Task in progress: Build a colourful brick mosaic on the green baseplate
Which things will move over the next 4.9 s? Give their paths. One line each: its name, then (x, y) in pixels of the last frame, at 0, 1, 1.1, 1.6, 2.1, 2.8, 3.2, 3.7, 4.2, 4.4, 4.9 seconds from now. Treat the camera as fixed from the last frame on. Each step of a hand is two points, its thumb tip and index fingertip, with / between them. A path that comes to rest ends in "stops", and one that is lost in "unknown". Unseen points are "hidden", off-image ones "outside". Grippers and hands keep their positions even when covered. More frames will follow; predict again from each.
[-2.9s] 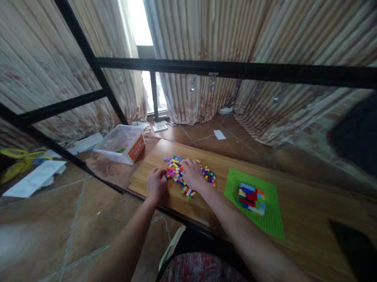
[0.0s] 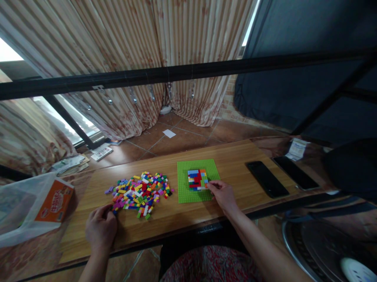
right hand: (207, 183)/(207, 185) (207, 181)/(208, 182) (207, 181)/(209, 180) (209, 181)/(211, 178) (201, 194)/(191, 173) (160, 221)/(154, 213) (152, 216)/(149, 219) (139, 213)/(134, 208) (153, 199)/(152, 200) (144, 205)/(140, 205) (139, 209)/(136, 208)

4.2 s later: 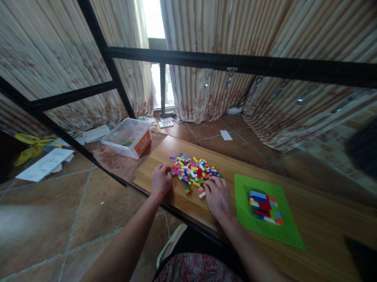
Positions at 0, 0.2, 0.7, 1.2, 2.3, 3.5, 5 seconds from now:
small blue brick: hidden hidden hidden hidden (250, 221) (276, 215) hidden
right hand: (206, 185)/(202, 185) (196, 184)/(193, 181) (192, 184)/(189, 182) (198, 185)/(197, 183) (252, 224)/(248, 214) (280, 217)/(280, 212) (268, 217)/(271, 208)

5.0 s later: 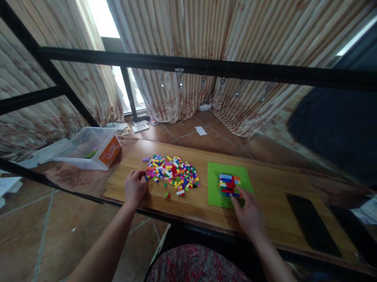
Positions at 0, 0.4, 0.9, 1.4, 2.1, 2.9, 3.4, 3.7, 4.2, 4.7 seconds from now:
long white brick: (180, 192) (180, 192) (180, 192) hidden hidden (179, 190) (218, 190) (235, 201) (228, 193) (228, 193)
right hand: (234, 196)/(236, 188) (222, 199)/(222, 191) (189, 196)/(185, 190) (177, 188)/(178, 183) (178, 192)/(176, 193) (180, 191)/(177, 191) (221, 187)/(217, 187) (237, 204)/(234, 200) (232, 195)/(230, 193) (232, 194)/(230, 193)

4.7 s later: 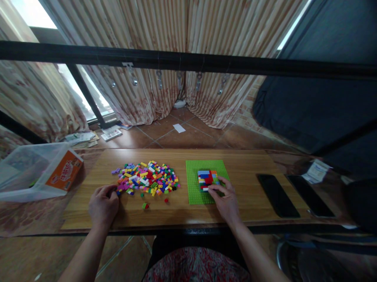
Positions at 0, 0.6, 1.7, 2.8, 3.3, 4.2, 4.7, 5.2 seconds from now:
small red brick: (166, 201) (166, 201) (166, 201) (166, 201) (166, 201) (194, 193) (210, 188) (209, 187)
right hand: (210, 189)/(208, 188) (212, 190)/(212, 185) (208, 192)/(204, 190) (216, 196)/(214, 183) (178, 210)/(173, 208) (210, 198)/(208, 197) (211, 189)/(210, 188) (210, 186)/(211, 185)

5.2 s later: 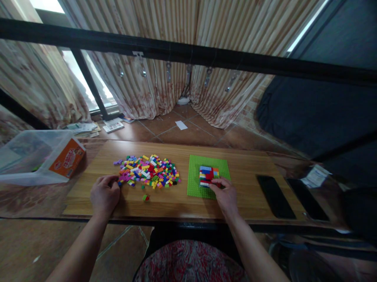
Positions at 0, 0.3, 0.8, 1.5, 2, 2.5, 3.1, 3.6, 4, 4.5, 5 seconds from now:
small dark blue brick: hidden hidden hidden hidden hidden hidden hidden hidden hidden (185, 182) (213, 177)
right hand: (211, 183)/(212, 181) (210, 183)/(212, 181) (218, 172)/(220, 170) (210, 170)/(213, 163) (180, 189)/(175, 186) (172, 184)/(168, 182) (175, 176)/(174, 170) (172, 176)/(173, 172) (174, 174)/(173, 177) (187, 184)/(186, 185) (215, 178)/(213, 177)

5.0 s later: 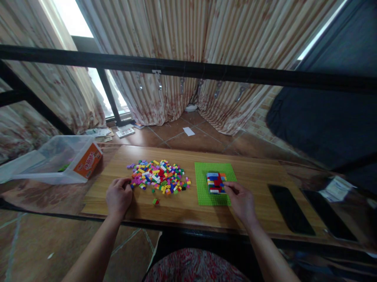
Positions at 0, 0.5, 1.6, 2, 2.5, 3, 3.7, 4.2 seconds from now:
small dark blue brick: (223, 184) (220, 186) (212, 186) (211, 186) (212, 187) (213, 187) hidden hidden
right hand: (225, 185)/(222, 185) (224, 187)/(220, 185) (215, 186)/(211, 187) (214, 184)/(213, 188) (212, 185)/(214, 186) (230, 174)/(228, 179) (188, 200)/(185, 203) (154, 208)/(152, 206)

